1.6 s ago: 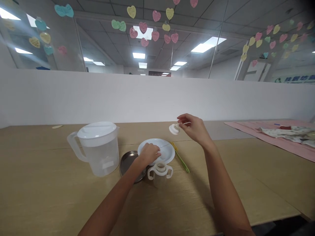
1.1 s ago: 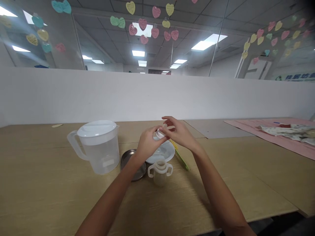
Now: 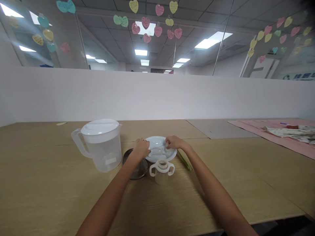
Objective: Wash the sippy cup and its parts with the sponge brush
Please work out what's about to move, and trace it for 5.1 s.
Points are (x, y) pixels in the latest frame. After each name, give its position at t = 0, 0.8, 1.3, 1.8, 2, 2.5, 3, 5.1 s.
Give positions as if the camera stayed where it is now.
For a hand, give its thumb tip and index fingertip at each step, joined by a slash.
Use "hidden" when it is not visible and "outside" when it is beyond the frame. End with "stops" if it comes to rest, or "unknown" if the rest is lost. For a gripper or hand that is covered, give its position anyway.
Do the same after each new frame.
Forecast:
clear plastic pitcher with white lid: (102, 145) (102, 145) (110, 144) (117, 143) (119, 143) (121, 143) (127, 140) (104, 144)
left hand: (151, 151)/(149, 147) (54, 119)/(63, 112) unknown
right hand: (168, 149)/(166, 145) (191, 135)/(191, 137) (194, 146)/(195, 147) (193, 146)/(194, 147) (193, 146)/(194, 147) (193, 146)/(193, 148) (193, 146)/(193, 147) (188, 149)/(187, 152)

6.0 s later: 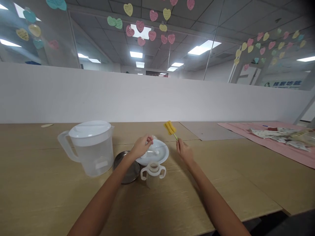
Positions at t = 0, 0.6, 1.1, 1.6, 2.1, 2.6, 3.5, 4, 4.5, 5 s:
yellow sponge brush with green handle: (174, 134) (164, 140) (169, 137) (162, 148) (160, 151) (164, 144) (165, 145) (165, 145) (165, 147) (170, 137)
weighted straw with round disc: (153, 140) (150, 137) (146, 131) (146, 129) (145, 129) (122, 164) (122, 167) stops
clear dome cap: hidden hidden hidden hidden hidden hidden (151, 133) (158, 138) (157, 139) (126, 155)
left hand: (152, 142)/(153, 142) (153, 133)/(153, 138) (146, 130)/(146, 133) (147, 129)/(150, 126) (144, 128)/(146, 131) (135, 150)/(129, 151) (149, 130)/(147, 130) (157, 143)/(158, 133) (154, 141)/(157, 131) (126, 155)/(132, 146)
right hand: (177, 144)/(177, 143) (167, 150)/(165, 148) (171, 147)/(169, 146) (168, 152)/(167, 150) (167, 153)/(167, 153) (171, 149)/(171, 149) (171, 151)/(170, 151) (170, 150)/(169, 150) (167, 150)/(171, 155) (172, 143)/(176, 150)

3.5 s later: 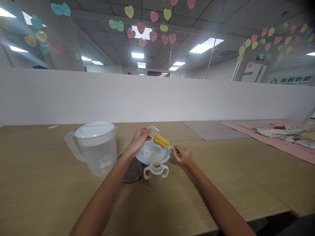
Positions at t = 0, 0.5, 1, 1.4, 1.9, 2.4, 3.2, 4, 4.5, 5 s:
yellow sponge brush with green handle: (168, 145) (167, 144) (167, 146) (172, 136) (170, 139) (169, 139) (165, 146) (169, 140) (168, 141) (168, 144)
white screw collar ring: (147, 153) (147, 153) (147, 153) (147, 153) (147, 153) (147, 153) (147, 153) (147, 153) (146, 154) (157, 135)
clear dome cap: (153, 132) (160, 137) (159, 138) (129, 154) stops
clear silicone nipple spout: hidden hidden hidden hidden hidden (154, 153) (155, 143) (133, 165) stops
left hand: (151, 129)/(149, 129) (159, 142)/(160, 133) (156, 140)/(159, 130) (129, 155)/(135, 146) unknown
right hand: (173, 150)/(173, 150) (173, 149)/(172, 149) (169, 150)/(174, 154) (175, 143)/(179, 149) (172, 144)/(177, 150) (172, 144)/(176, 150) (168, 151)/(170, 151) (173, 146)/(175, 151) stops

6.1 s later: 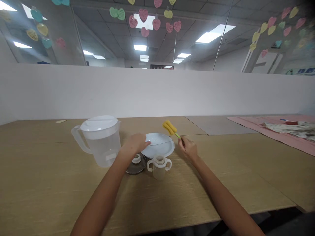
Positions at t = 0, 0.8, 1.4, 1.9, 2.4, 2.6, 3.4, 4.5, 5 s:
yellow sponge brush with green handle: (175, 133) (169, 135) (164, 139) (171, 147) (178, 157) stops
sippy cup body with two handles: (159, 167) (149, 131) (146, 133) (165, 145) (163, 170) stops
weighted straw with round disc: (127, 161) (127, 161) (127, 161) (127, 161) (127, 161) (127, 161) (128, 156) (155, 134) (159, 130)
thin wire straw brush: (160, 144) (160, 144) (160, 144) (160, 144) (160, 144) (160, 144) (152, 140) (174, 125) (175, 124)
left hand: (151, 146)/(146, 146) (157, 139)/(155, 125) (152, 135)/(156, 133) (173, 145)/(166, 131) (172, 177)/(172, 154) (154, 149)/(149, 152) (131, 150)/(131, 150) (159, 134)/(160, 132) (160, 130)/(164, 132)
right hand: (180, 140)/(180, 142) (179, 142)/(175, 136) (175, 144)/(174, 142) (181, 149)/(182, 152) (178, 148)/(177, 145) (173, 141)/(172, 138) (155, 130)/(156, 137) (173, 118)/(170, 128) (172, 120)/(166, 129)

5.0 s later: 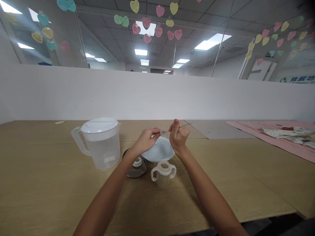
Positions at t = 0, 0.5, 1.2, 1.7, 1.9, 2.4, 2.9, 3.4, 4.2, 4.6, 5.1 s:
white screw collar ring: (137, 162) (137, 162) (137, 162) (137, 162) (137, 162) (137, 162) (137, 162) (136, 162) (133, 145) (135, 147) (141, 143)
weighted straw with round disc: (161, 133) (163, 133) (163, 129) (160, 131) (155, 126) (158, 130) (163, 146) (161, 142) (162, 138) (161, 142) (163, 157)
thin wire straw brush: (179, 127) (173, 127) (191, 120) (196, 118) (167, 137) (163, 142) (155, 152) stops
left hand: (162, 133)/(166, 135) (163, 135)/(166, 139) (163, 132)/(166, 133) (159, 132)/(161, 131) (154, 129)/(155, 127) (156, 132)/(157, 131) (133, 156)/(132, 155) (137, 160)/(138, 160) (133, 142)/(136, 142) (136, 142)/(134, 146) (142, 140)/(139, 143)
right hand: (175, 123)/(168, 132) (181, 115)/(173, 124) (166, 119)/(169, 131) (205, 110)/(203, 121) (177, 129)/(179, 135) (154, 132)/(153, 130) (164, 147)/(163, 147) (162, 144)/(163, 147) (161, 141)/(162, 145) (160, 147)/(162, 151) (168, 161)/(157, 155)

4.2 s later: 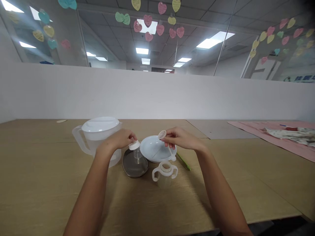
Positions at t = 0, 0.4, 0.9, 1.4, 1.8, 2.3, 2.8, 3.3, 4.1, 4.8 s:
white screw collar ring: (134, 145) (136, 147) (142, 142) (160, 135) (163, 134) (176, 138) (166, 161) (162, 163) stops
weighted straw with round disc: (164, 138) (163, 142) (165, 158) (166, 166) (166, 166) (166, 166) hidden hidden hidden hidden
left hand: (134, 141)/(136, 142) (137, 142)/(135, 146) (143, 140)/(140, 143) (156, 131)/(158, 133) (159, 135)/(162, 136) (158, 172)/(161, 147) (160, 175)/(164, 163) (157, 173)/(160, 163) (157, 174)/(159, 164) (137, 157)/(138, 152)
right hand: (162, 141)/(163, 145) (161, 147)/(163, 151) (169, 161)/(158, 155) (153, 141)/(149, 127) (157, 135)/(155, 132) (166, 142)/(168, 145) (164, 161)/(160, 159) (166, 156)/(157, 161) (160, 156)/(155, 149) (160, 160)/(157, 148)

